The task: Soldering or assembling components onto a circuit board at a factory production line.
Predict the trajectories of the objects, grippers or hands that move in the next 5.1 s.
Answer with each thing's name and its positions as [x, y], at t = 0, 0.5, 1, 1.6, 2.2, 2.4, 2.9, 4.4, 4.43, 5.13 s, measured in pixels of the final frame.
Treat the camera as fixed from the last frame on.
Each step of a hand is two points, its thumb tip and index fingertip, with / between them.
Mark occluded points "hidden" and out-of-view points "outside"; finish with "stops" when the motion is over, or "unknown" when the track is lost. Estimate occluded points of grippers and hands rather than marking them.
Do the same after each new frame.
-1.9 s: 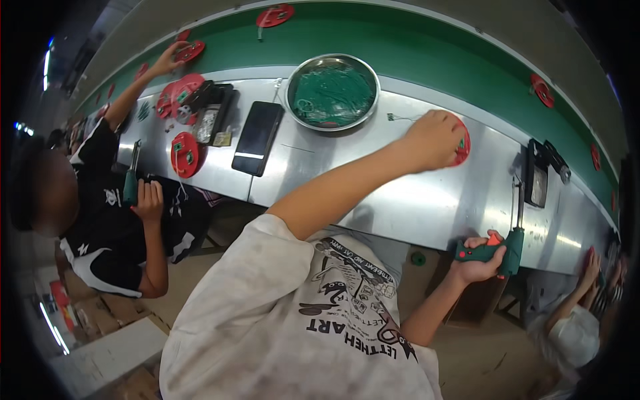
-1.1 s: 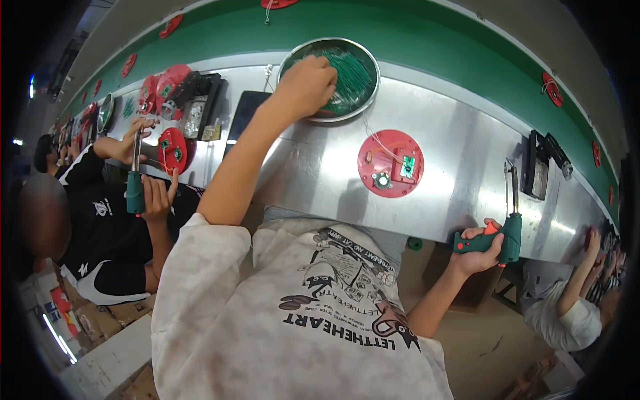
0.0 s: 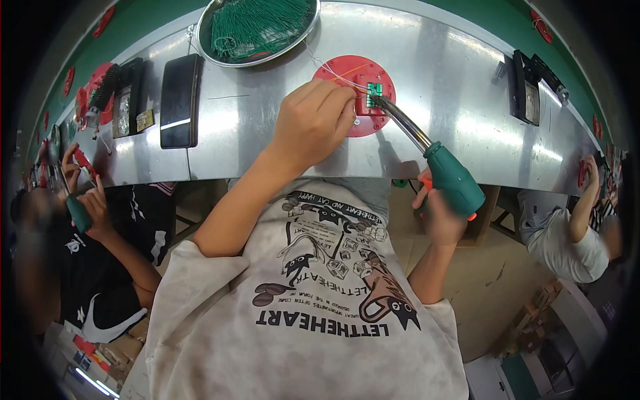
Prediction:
green soldering gun: [450, 178] [456, 173] [457, 179] [456, 179] [486, 178] [486, 170] [458, 176] [512, 169] [513, 169] [508, 163]
red disc with circuit board: [356, 94] [356, 94] [356, 94] [356, 94] [356, 94] [356, 94] [356, 94] [399, 82] [406, 70] outside
left hand: [348, 101]/[350, 97] [349, 103]/[352, 96] [350, 104]/[355, 95] [352, 105]/[358, 96] [351, 106]/[357, 97] [352, 106]/[357, 97] [353, 107]/[357, 97] [380, 103]/[392, 64] [388, 94]/[398, 56] outside
right hand: [429, 188]/[429, 170] [436, 189]/[434, 162] [438, 190]/[439, 161] [435, 191]/[434, 164] [468, 184]/[463, 157] [470, 177]/[466, 149] [435, 187]/[440, 162] [504, 166]/[491, 147] [506, 166]/[493, 148] [504, 161]/[491, 145]

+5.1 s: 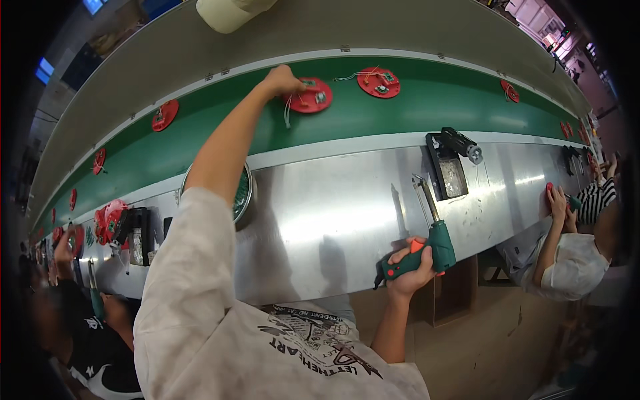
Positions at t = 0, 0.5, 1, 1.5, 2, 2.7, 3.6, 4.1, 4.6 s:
green soldering gun: [437, 247] [440, 244] [444, 242] [443, 249] [426, 246] [421, 254] [358, 273] [369, 273] [367, 274]
red disc with circuit board: [310, 95] [275, 243] [270, 241] stops
left hand: [301, 89]/[292, 89] [269, 231]/[280, 216] [243, 183]/[242, 177] [227, 177]/[230, 170] [227, 182]/[230, 175] [238, 185]/[239, 180] [272, 243]/[271, 242] stops
right hand: [431, 248]/[417, 239] [434, 242]/[417, 237] [439, 241]/[422, 235] [435, 245]/[418, 237] [419, 250]/[407, 238] [411, 259]/[402, 242] [345, 288]/[341, 268] [352, 285]/[352, 267] [350, 287]/[352, 266]

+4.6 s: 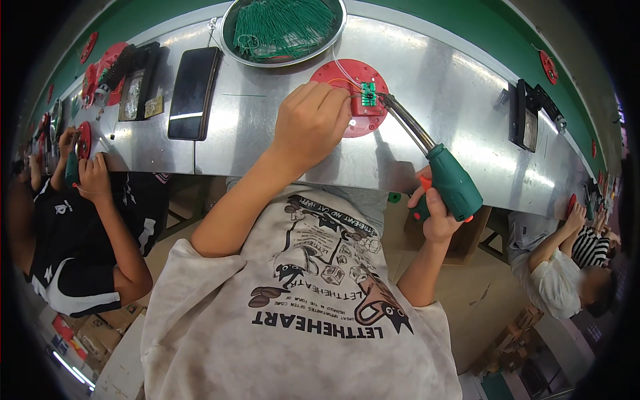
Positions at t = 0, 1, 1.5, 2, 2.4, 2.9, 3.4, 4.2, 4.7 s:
green soldering gun: [451, 181] [454, 178] [495, 165] [500, 186] [497, 181] [504, 195] [504, 183] stops
red disc with circuit board: [351, 97] [351, 97] [351, 97] [410, 85] outside stops
red disc with circuit board: hidden hidden hidden hidden outside [450, 84] [359, 90] stops
left hand: [344, 100]/[344, 96] [345, 108]/[350, 96] [343, 107]/[350, 95] [398, 103]/[408, 73] outside [441, 121]/[444, 87] [377, 51]/[357, 52] [302, 35]/[307, 31] [302, 11]/[301, 8]
right hand: [427, 189]/[435, 165] [435, 188]/[435, 159] [491, 169]/[472, 157] [496, 186]/[482, 169] [493, 181]/[478, 164] [502, 193]/[490, 173] [502, 182]/[485, 160] stops

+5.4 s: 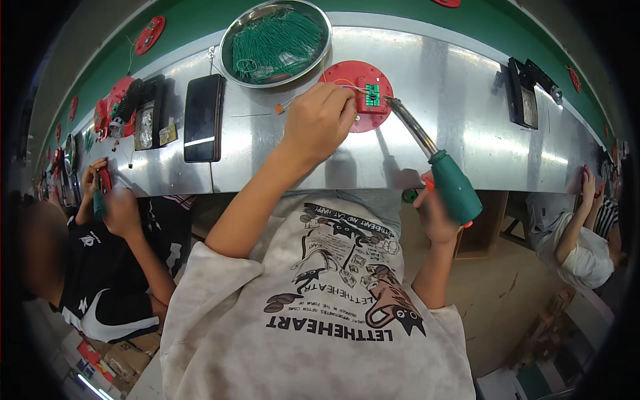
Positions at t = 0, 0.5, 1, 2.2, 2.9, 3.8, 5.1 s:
green soldering gun: [453, 187] [445, 173] [450, 166] [463, 179] [445, 178] [471, 177] [508, 183]
red disc with circuit board: [357, 95] [357, 95] [357, 95] [357, 95] [357, 95] [357, 95] [387, 23]
left hand: [352, 104]/[351, 100] [354, 102]/[353, 97] [353, 102]/[353, 98] [342, 100]/[358, 80] [354, 105]/[354, 101] [354, 103]/[354, 100] [380, 38]/[370, 20]
right hand: [430, 194]/[433, 168] [423, 183]/[424, 161] [431, 180]/[429, 156] [444, 187]/[439, 163] [425, 189]/[426, 164] [451, 185]/[453, 158] [502, 182]/[491, 165]

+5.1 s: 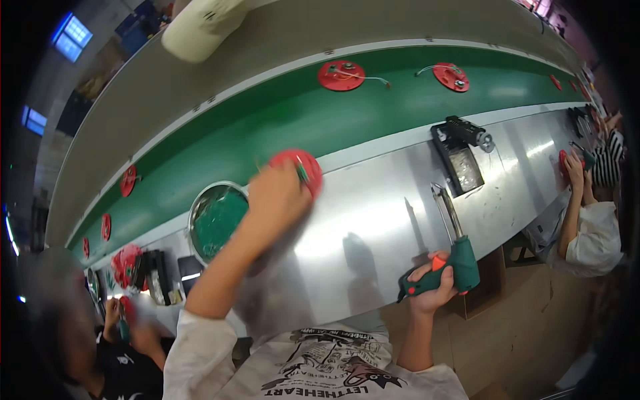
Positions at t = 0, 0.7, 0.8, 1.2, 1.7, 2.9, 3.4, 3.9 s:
green soldering gun: [460, 265] [465, 259] [466, 256] [466, 250] [466, 249] [448, 236] [454, 236] [457, 264]
red disc with circuit board: [296, 175] [292, 94] stops
red disc with circuit board: [341, 75] [361, 112] [346, 184] [296, 264] stops
left hand: [298, 188]/[286, 173] [349, 117]/[340, 115] [336, 175]/[340, 159] [259, 250]/[259, 226] [241, 194]/[242, 192] [335, 279]/[330, 270] [322, 293]/[315, 284] [290, 281]/[286, 276]
right hand: [451, 269]/[440, 255] [457, 259]/[443, 247] [458, 255]/[445, 244] [460, 249]/[445, 241] [461, 247]/[442, 241] [475, 214]/[462, 209] [450, 202]/[439, 195] [444, 269]/[438, 250]

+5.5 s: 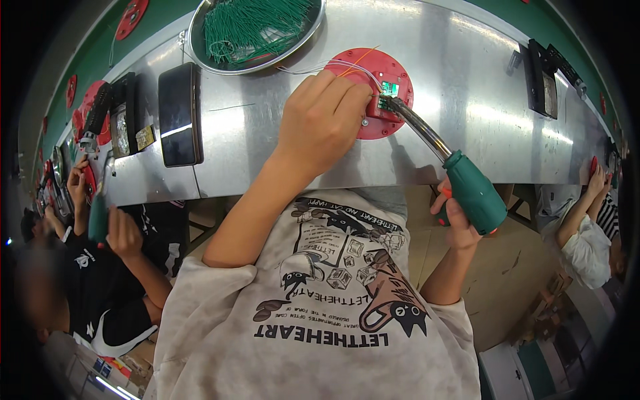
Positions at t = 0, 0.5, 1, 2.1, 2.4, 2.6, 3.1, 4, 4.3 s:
green soldering gun: [472, 191] [483, 194] [484, 198] [467, 194] [464, 193] [488, 196] [505, 194] [529, 156] [528, 153]
left hand: [359, 103]/[362, 97] [360, 104]/[362, 95] [360, 105]/[365, 95] [356, 106]/[364, 97] [358, 115]/[364, 102] [358, 109]/[365, 100] [364, 103]/[367, 95] outside outside
right hand: [444, 200]/[449, 177] [461, 204]/[459, 170] [457, 206]/[461, 177] [439, 203]/[443, 184] [443, 202]/[446, 172] [465, 202]/[468, 170] [486, 198]/[485, 168] [527, 155]/[512, 139] [524, 151]/[508, 136]

